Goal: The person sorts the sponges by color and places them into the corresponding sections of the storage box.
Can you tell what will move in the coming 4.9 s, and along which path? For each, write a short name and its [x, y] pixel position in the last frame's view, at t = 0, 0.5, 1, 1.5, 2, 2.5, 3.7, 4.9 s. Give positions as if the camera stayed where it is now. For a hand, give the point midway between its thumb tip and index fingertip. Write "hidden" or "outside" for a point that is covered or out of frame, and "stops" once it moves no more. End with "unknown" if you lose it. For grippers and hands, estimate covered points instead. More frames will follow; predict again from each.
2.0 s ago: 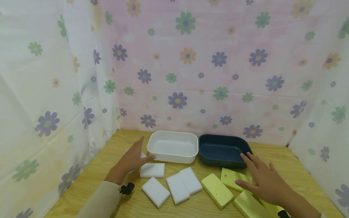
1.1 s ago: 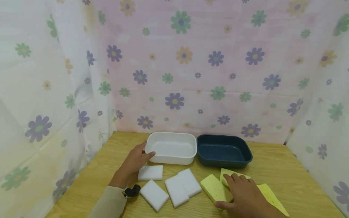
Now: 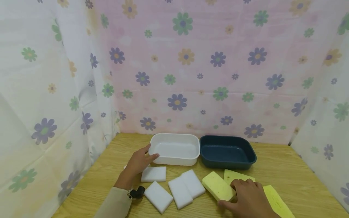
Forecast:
yellow sponge: [219, 187] [213, 176] [208, 167] [201, 158] [195, 152] [191, 148] [185, 146] [187, 151]
right hand: [221, 196] [216, 184] [209, 176] [202, 167] [197, 160] [194, 158] [186, 153] [188, 149]

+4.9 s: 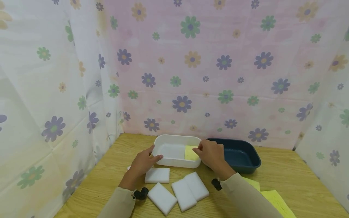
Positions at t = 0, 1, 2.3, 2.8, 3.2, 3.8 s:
right hand: [192, 151] [206, 160] [249, 167] [256, 178] [253, 181] [253, 183]

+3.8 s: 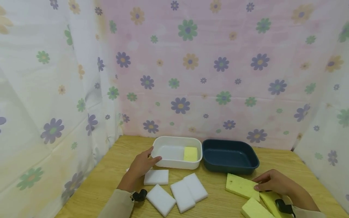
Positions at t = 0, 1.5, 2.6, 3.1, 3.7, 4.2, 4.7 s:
yellow sponge with a brown spot: [243, 186] [240, 183] [238, 179] [235, 175] [229, 166] [220, 154] [211, 145]
right hand: [252, 184] [248, 176] [245, 172] [241, 167] [235, 156] [228, 145] [218, 145]

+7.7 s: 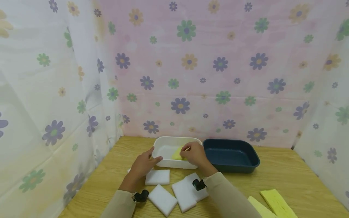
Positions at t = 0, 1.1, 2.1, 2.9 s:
right hand: [177, 153] [180, 159] [198, 142] [227, 154]

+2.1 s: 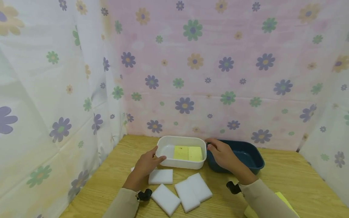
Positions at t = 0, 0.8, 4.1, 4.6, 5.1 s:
thin yellow sponge: [285, 201] [285, 201] hidden [278, 196] [266, 177]
right hand: [202, 143] [232, 155] unknown

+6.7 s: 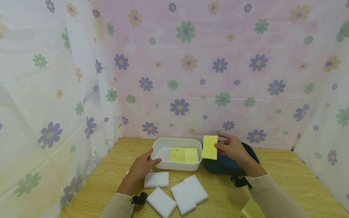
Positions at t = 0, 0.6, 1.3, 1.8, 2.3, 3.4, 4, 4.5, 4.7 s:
thin yellow sponge: [210, 147] [194, 146] [175, 151] [165, 152] stops
right hand: [212, 139] [196, 139] [177, 146] [165, 150] [164, 153] [167, 152] [174, 142] [185, 147] [193, 152]

